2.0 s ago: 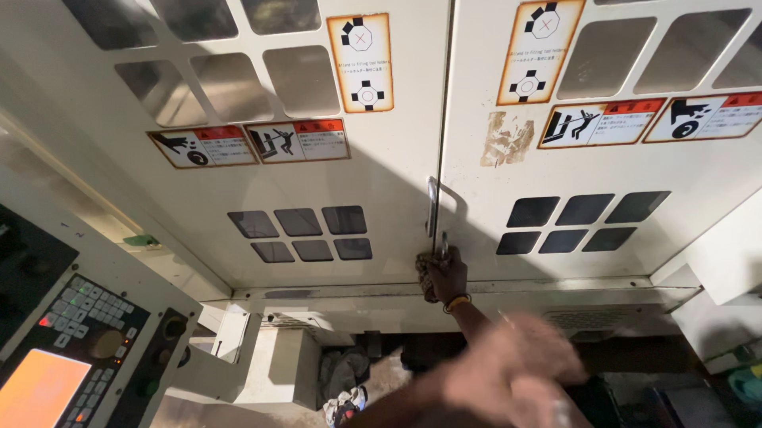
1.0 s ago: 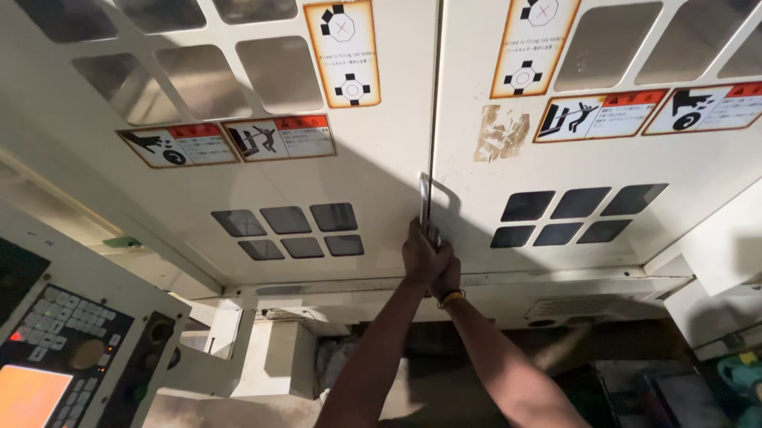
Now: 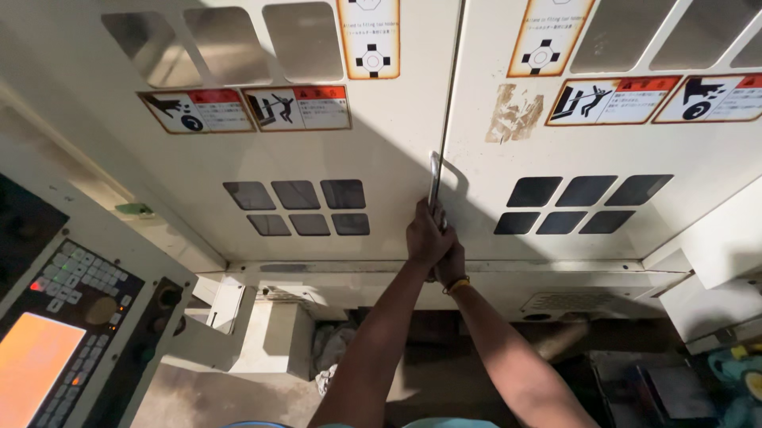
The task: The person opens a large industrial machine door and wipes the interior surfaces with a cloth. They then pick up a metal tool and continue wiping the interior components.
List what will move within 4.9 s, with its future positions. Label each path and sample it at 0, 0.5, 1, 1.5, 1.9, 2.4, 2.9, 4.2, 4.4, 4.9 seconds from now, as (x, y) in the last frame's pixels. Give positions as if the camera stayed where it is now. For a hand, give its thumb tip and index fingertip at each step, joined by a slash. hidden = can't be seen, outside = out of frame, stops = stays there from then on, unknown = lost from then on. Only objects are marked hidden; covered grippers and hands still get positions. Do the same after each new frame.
left hand: (450, 225)/(431, 199) (446, 229)/(433, 203) (449, 219)/(430, 201) (459, 238)/(431, 204) (458, 240)/(429, 204) (459, 240)/(433, 206) (450, 240)/(434, 204) (447, 235)/(431, 207) stops

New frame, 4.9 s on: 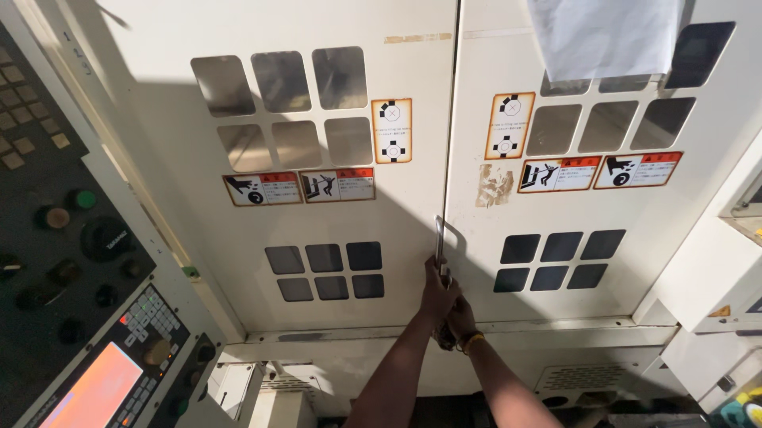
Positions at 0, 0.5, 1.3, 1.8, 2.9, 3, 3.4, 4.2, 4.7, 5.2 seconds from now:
dirty crumpled cloth: (445, 338) (447, 334) (445, 329) (446, 324) (441, 328) (437, 331) (444, 336) (453, 335) (461, 333) (451, 338)
left hand: (456, 282)/(442, 259) (455, 281)/(438, 256) (458, 280)/(439, 254) (458, 279)/(445, 254) (450, 278)/(436, 255) (449, 277)/(435, 255) (456, 280)/(444, 259) (464, 276)/(447, 250) (467, 267)/(448, 247) (466, 279)/(450, 254)

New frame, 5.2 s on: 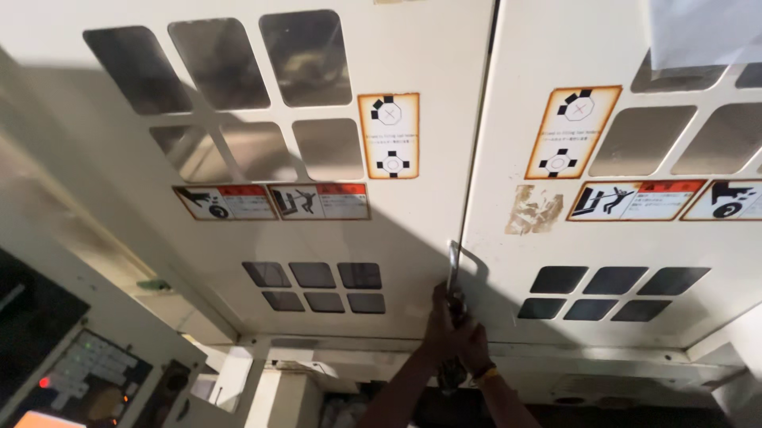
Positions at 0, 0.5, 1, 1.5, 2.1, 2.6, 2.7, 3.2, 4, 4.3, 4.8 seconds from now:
right hand: (447, 322)/(446, 312) (441, 325)/(446, 312) (450, 319)/(446, 308) (452, 317)/(444, 311) (452, 316)/(446, 307) (456, 312)/(447, 302) (455, 313)/(448, 301) (461, 310)/(451, 301) (447, 324)/(450, 306) (446, 321)/(447, 303) (442, 319)/(449, 298)

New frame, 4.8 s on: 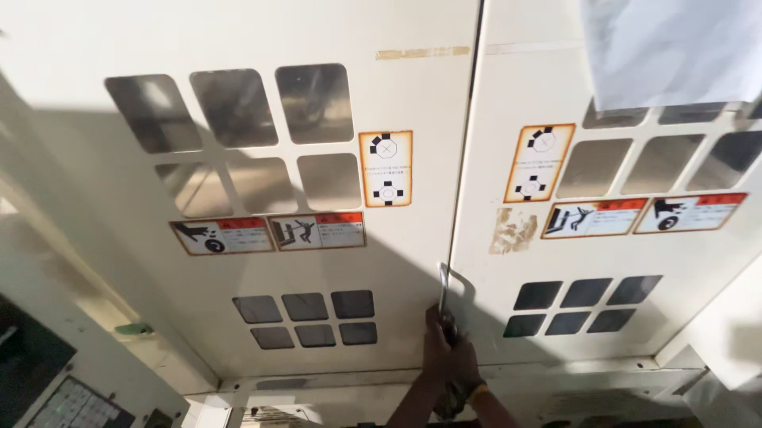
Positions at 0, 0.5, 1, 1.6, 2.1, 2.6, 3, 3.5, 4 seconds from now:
left hand: (462, 337)/(445, 311) (457, 312)/(442, 299) (450, 302)/(440, 294) (455, 325)/(444, 310) (463, 348)/(440, 315) (463, 351)/(441, 318) (464, 349)/(441, 316) (462, 342)/(441, 310) (457, 343)/(442, 311)
right hand: (436, 342)/(442, 321) (428, 319)/(436, 304) (429, 310)/(436, 298) (431, 334)/(439, 321) (431, 341)/(433, 331) (446, 336)/(434, 329) (439, 351)/(435, 337) (441, 345)/(438, 329) (438, 342)/(434, 341)

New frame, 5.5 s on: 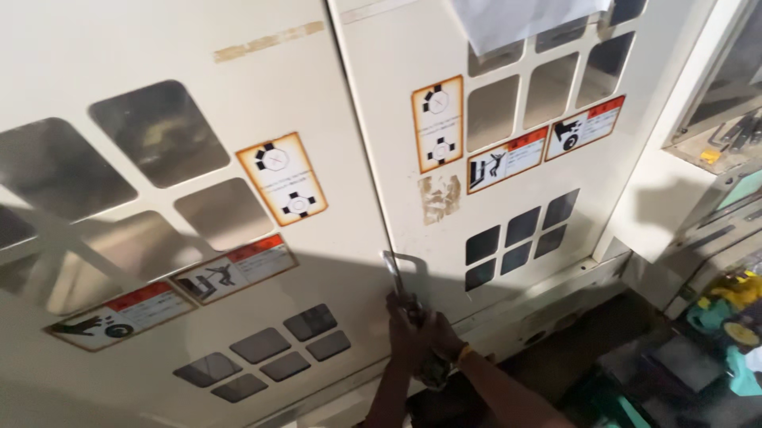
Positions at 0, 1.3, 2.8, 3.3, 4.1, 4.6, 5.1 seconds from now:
dirty crumpled cloth: (432, 371) (465, 366) (433, 374) (420, 377) (414, 375) stops
left hand: (431, 313)/(407, 297) (445, 308)/(413, 298) (434, 317)/(403, 294) (425, 319)/(399, 293) (417, 319)/(394, 291) (415, 325)/(398, 296) (415, 322)/(391, 291)
right hand: (414, 322)/(405, 313) (435, 339)/(421, 317) (423, 319)/(412, 309) (408, 334)/(407, 314) (407, 324)/(405, 308) stops

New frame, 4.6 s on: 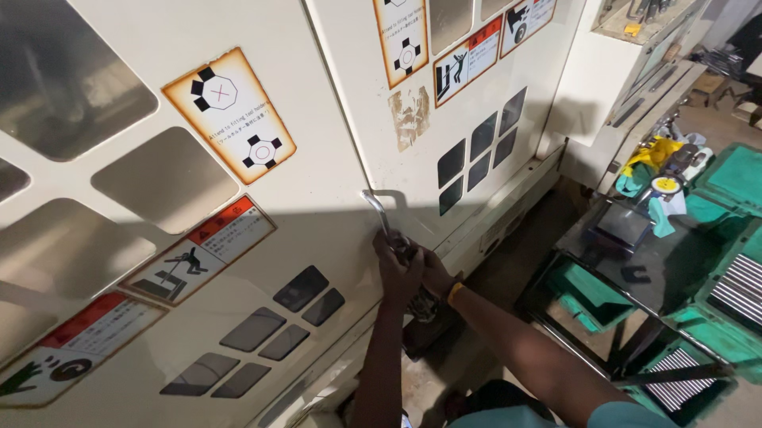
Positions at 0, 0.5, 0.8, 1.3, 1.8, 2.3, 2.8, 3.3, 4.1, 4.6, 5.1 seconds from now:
left hand: (419, 252)/(393, 229) (418, 249)/(385, 225) (419, 252)/(392, 229) (419, 252)/(387, 226) (424, 255)/(386, 227) (423, 258)/(382, 231) (417, 256)/(386, 230) (420, 253)/(390, 230) (424, 249)/(397, 226) (424, 251)/(397, 226) (434, 256)/(415, 242)

